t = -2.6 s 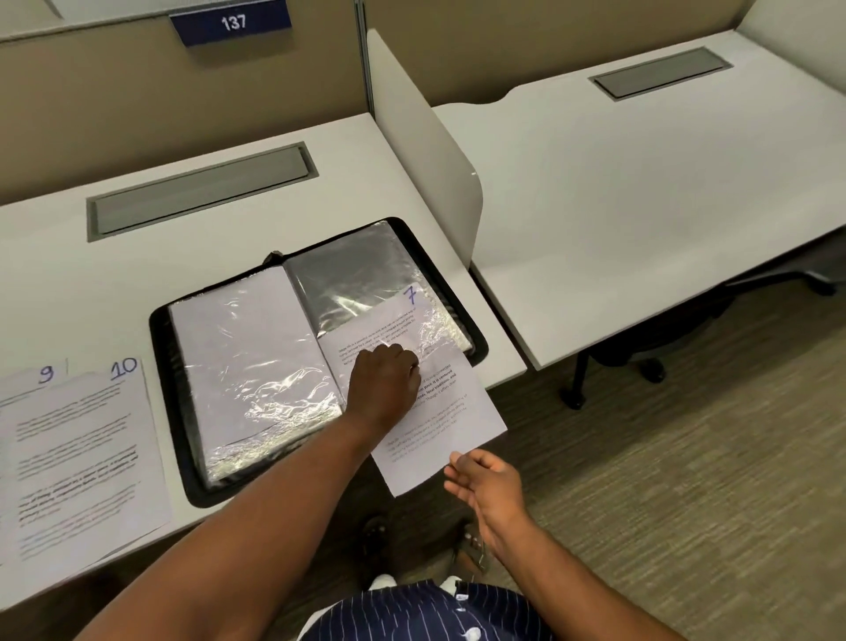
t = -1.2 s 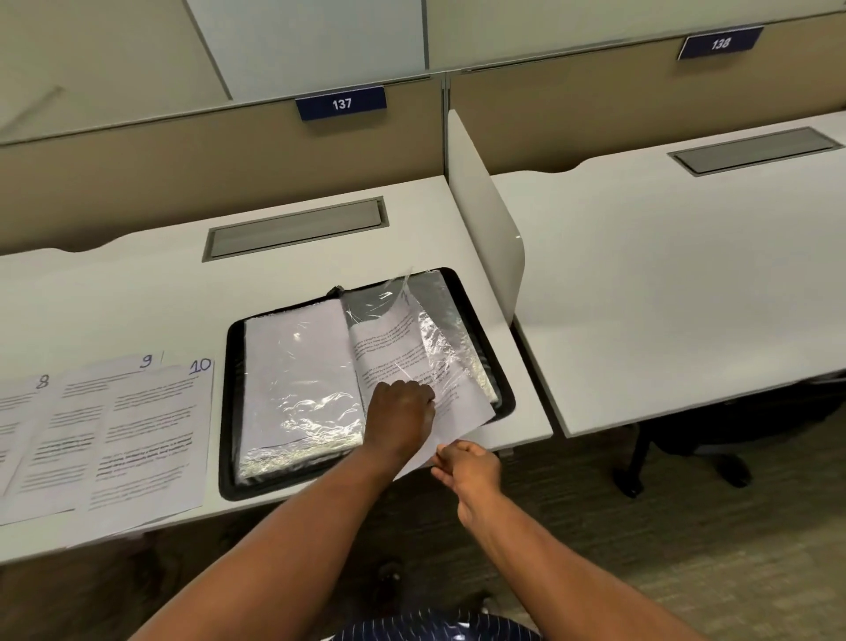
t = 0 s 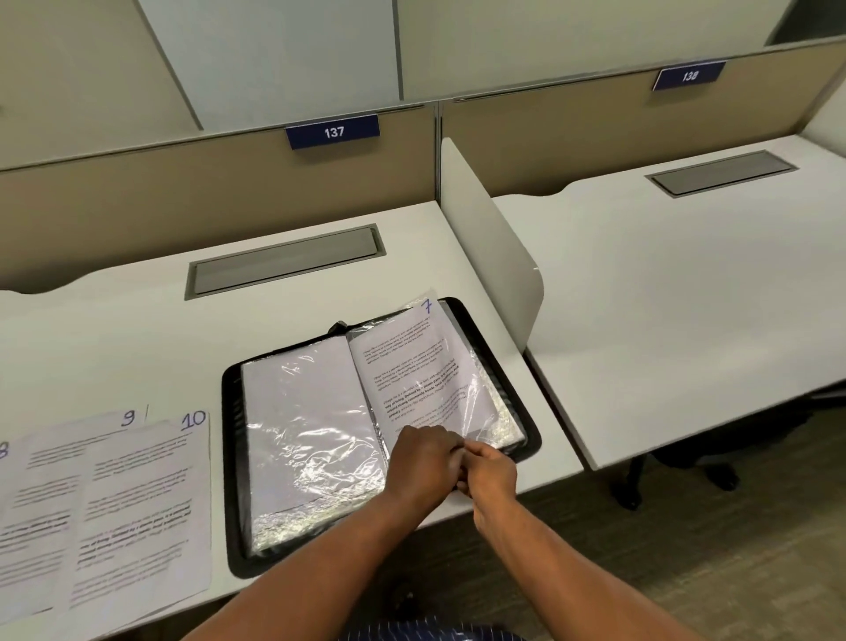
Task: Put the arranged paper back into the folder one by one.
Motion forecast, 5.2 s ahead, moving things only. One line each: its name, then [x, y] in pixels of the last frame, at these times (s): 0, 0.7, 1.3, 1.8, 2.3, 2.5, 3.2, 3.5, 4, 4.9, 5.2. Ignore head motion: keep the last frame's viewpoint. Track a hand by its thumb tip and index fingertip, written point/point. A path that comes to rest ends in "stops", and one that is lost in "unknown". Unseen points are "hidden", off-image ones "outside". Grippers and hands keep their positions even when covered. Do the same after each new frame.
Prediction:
printed sheet numbered 7: [420, 381] [419, 387] [371, 370] [317, 409] [316, 418] stops
printed sheet numbered 8: [5, 476] [5, 476] [5, 476] [5, 476] [5, 476] [5, 476] [5, 476] [5, 476] [5, 476] outside outside
black folder with plastic sleeves: [370, 423] [370, 423] [387, 420] [386, 420] [393, 414] stops
left hand: [460, 448]/[467, 444] [456, 447]/[456, 437] [403, 408]/[393, 428] [278, 463]/[276, 485] [262, 492]/[237, 458] [263, 501]/[240, 451] [272, 508]/[263, 461] [251, 502]/[239, 459] [157, 535]/[130, 492] outside outside
right hand: [462, 460]/[456, 448] [485, 421]/[480, 426] [407, 468]/[402, 457] [330, 448]/[333, 411] [281, 477]/[292, 430] [285, 480]/[296, 436] [291, 482]/[302, 437] [272, 481]/[289, 432] [166, 539]/[189, 475] outside outside

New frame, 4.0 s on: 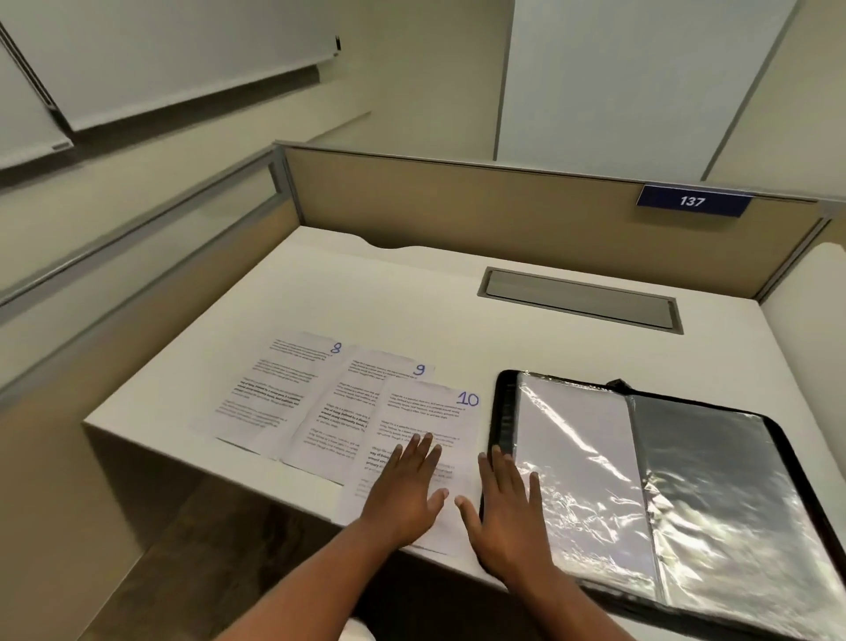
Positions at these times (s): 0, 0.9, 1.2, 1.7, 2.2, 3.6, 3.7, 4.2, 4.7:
printed sheet numbered 8: [274, 394] [282, 391] [274, 390] [270, 390] [270, 394] [334, 384] [348, 394] [412, 431] [491, 525]
left hand: [444, 482]/[435, 434] [234, 389]/[219, 365] [226, 384]/[217, 374] [208, 359]/[214, 360] [219, 364]/[219, 367] [286, 360]/[271, 368] [300, 368]/[284, 376] [390, 430]/[380, 434] [491, 519]/[480, 519]
right hand: [459, 493]/[481, 449] [259, 446]/[292, 425] [245, 439]/[278, 416] [269, 399]/[296, 381] [277, 395]/[301, 378] [339, 387]/[341, 379] [349, 393]/[352, 385] [392, 416]/[402, 420] [492, 498]/[481, 521]

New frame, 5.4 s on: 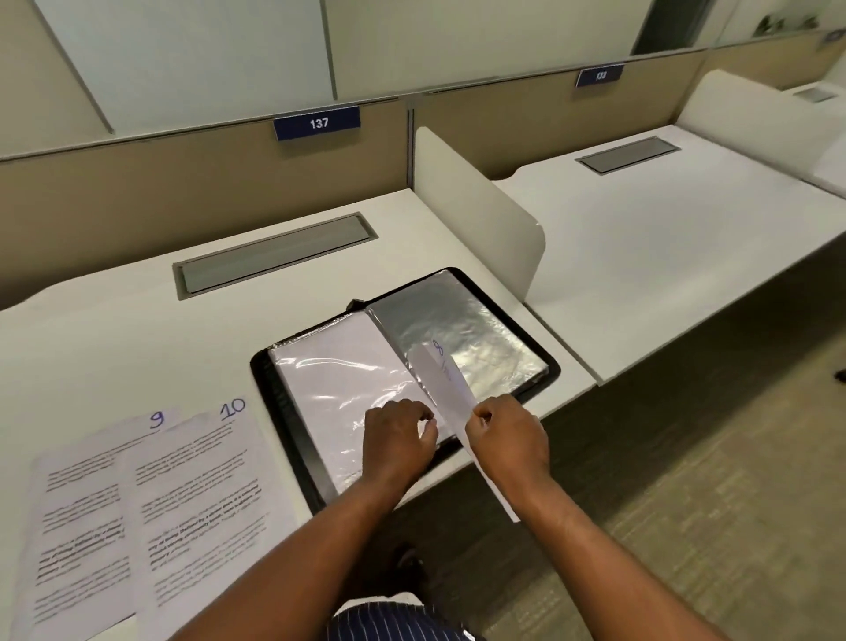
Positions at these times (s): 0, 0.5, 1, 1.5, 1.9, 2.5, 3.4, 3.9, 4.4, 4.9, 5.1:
printed sheet numbered 8: [463, 416] [521, 389] [565, 391] [577, 390] [559, 413] [548, 412] [534, 425] [530, 426] [534, 426] [521, 401] [517, 391]
left hand: [436, 418]/[433, 414] [495, 409]/[483, 402] [491, 394]/[483, 400] [491, 397]/[489, 401] [480, 390]/[478, 397] [481, 392]/[481, 398] [477, 394]/[471, 399] [496, 403]/[493, 401] [496, 399]/[494, 404] [501, 396]/[497, 400] [501, 392]/[497, 395]
right hand: [477, 415]/[480, 415] [531, 389]/[530, 387] [579, 395]/[575, 384] [599, 407]/[590, 392] [590, 430]/[575, 416] [574, 428]/[570, 417] [551, 402]/[541, 388] [569, 395]/[572, 388] [606, 485]/[602, 479] [576, 457]/[577, 455] [563, 439]/[561, 437]

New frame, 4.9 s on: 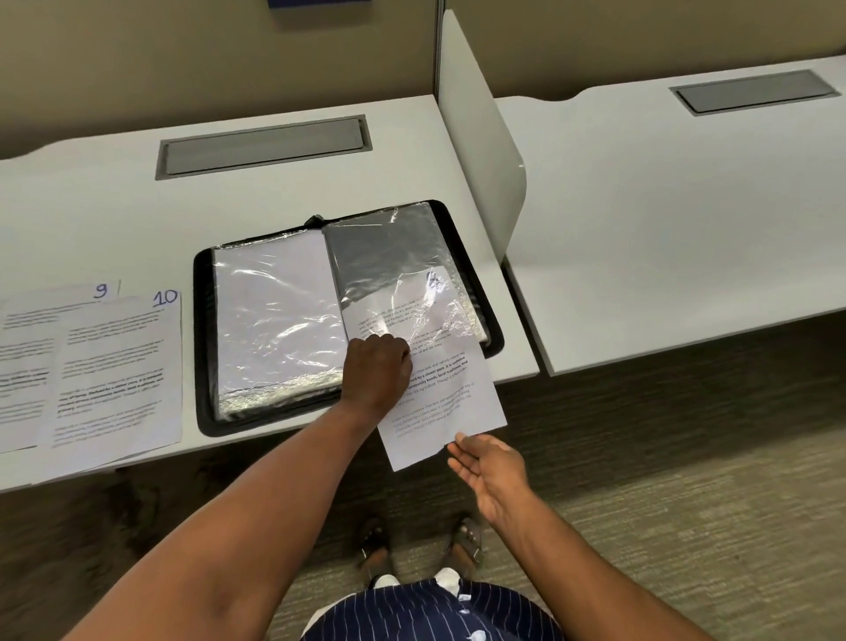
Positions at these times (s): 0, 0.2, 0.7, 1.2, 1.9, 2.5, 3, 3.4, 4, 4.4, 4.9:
printed sheet numbered 8: [423, 367] [421, 355] [424, 369] [412, 335] [400, 302] [388, 279] [390, 281] [368, 255] [289, 280] [284, 308] [286, 311]
black folder with plastic sleeves: [341, 312] [341, 312] [341, 312] [341, 312] [341, 312] [341, 312] [341, 312] [346, 312] [357, 312] stops
left hand: [403, 356]/[399, 360] [403, 352]/[399, 355] [400, 355]/[398, 358] [402, 360]/[397, 359] [387, 360]/[384, 360] [381, 357]/[379, 359] [391, 353]/[385, 348] [381, 289]/[370, 297] [249, 329]/[236, 321] [230, 358]/[186, 327] [206, 376]/[176, 330]
right hand: [456, 442]/[460, 439] [449, 419]/[451, 416] [443, 450]/[446, 444] [424, 407]/[429, 407] [409, 371]/[414, 368] [395, 340]/[399, 334] [430, 309]/[429, 316] [380, 309]/[380, 300] [313, 337]/[312, 304] [269, 348]/[283, 307] [225, 364]/[244, 312]

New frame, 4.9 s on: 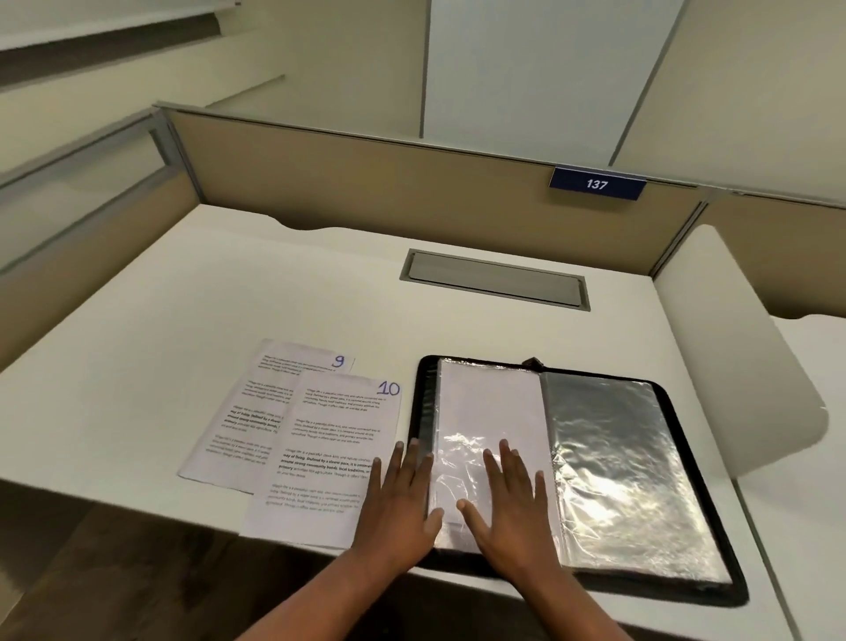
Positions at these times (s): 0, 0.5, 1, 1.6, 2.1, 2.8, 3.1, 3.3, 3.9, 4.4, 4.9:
printed sheet numbered 9: [258, 416] [258, 416] [258, 416] [251, 414] [205, 407] [189, 401] [184, 396] [183, 395] [172, 393] [189, 378] [238, 408]
left hand: [439, 505]/[428, 445] [407, 527]/[389, 460] [307, 516]/[291, 452] [193, 450]/[201, 407] [166, 418]/[156, 380] [136, 385]/[133, 380] [126, 384]/[128, 380] [116, 382]/[119, 377] [97, 382]/[101, 378] [120, 367]/[110, 376] [195, 393]/[180, 406]
right hand: [462, 501]/[488, 450] [429, 522]/[458, 458] [333, 528]/[369, 462] [197, 481]/[236, 448] [168, 478]/[170, 433] [203, 431]/[224, 402] [228, 408]/[249, 388] [224, 400]/[236, 382] [213, 394]/[222, 381] [219, 385]/[218, 372] [228, 421]/[243, 403]

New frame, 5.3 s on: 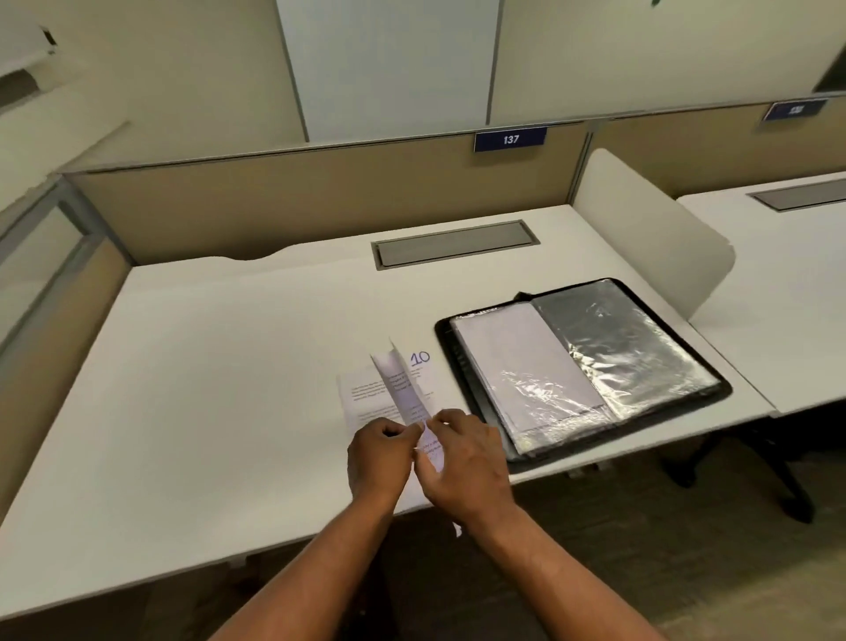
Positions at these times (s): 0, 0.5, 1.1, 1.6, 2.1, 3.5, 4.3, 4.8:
printed sheet numbered 9: [420, 423] [569, 424] [666, 389] [715, 375] [776, 381] [745, 414] [731, 393] [729, 429]
left hand: [417, 419]/[414, 437] [581, 421]/[579, 434] [642, 378]/[637, 392] [682, 412]/[664, 390] [677, 387]/[673, 392] [669, 367]/[669, 376] [683, 384]/[678, 386] [681, 387]/[678, 384]
right hand: [419, 452]/[426, 426] [591, 444]/[581, 442] [689, 402]/[684, 399] [737, 387]/[733, 382] [802, 395]/[794, 388] [785, 446]/[771, 434] [753, 421]/[741, 411] [757, 404]/[749, 388]

